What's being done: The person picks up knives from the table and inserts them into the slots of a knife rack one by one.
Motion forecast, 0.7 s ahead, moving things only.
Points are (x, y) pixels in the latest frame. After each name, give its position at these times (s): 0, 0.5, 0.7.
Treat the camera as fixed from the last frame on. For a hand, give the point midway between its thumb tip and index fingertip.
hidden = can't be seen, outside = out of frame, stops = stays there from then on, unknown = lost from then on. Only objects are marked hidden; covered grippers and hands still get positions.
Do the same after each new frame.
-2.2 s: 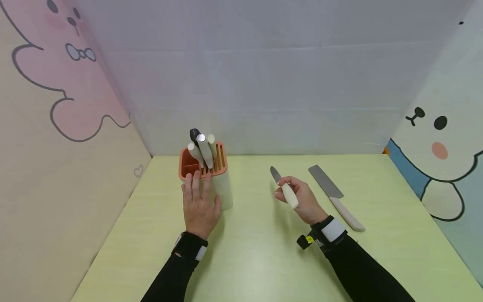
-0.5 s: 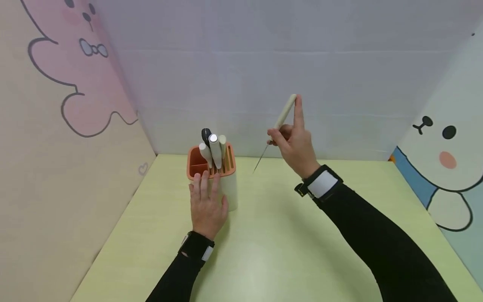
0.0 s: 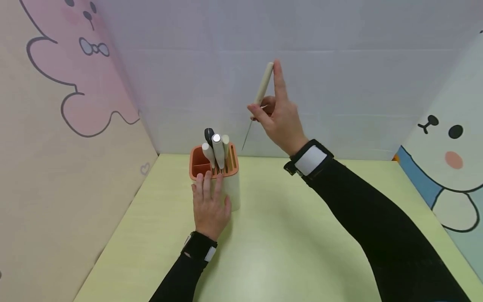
small paring knife with cream handle: (258, 100) (234, 101) (231, 106)
right hand: (260, 88) (233, 89) (229, 94)

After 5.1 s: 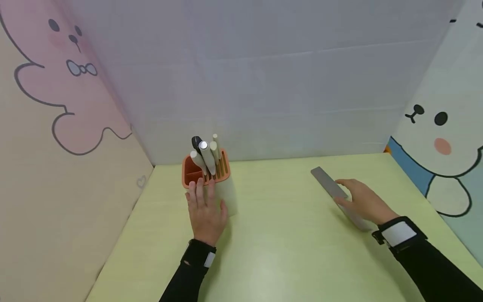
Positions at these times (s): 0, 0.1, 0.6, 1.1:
broad cleaver knife with white handle: (337, 194) (337, 194) (337, 194) (333, 204)
right hand: (335, 190) (338, 198) (342, 210) (335, 221)

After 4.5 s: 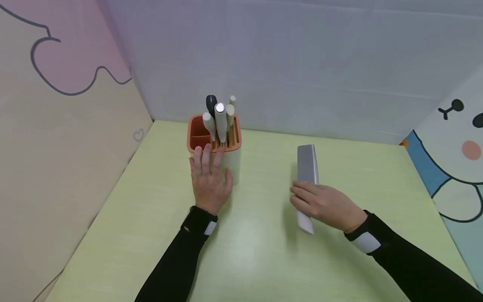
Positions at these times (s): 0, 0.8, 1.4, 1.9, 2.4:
broad cleaver knife with white handle: (307, 181) (303, 173) (311, 130) (307, 113) (284, 115)
right hand: (298, 197) (294, 193) (319, 128) (322, 103) (294, 102)

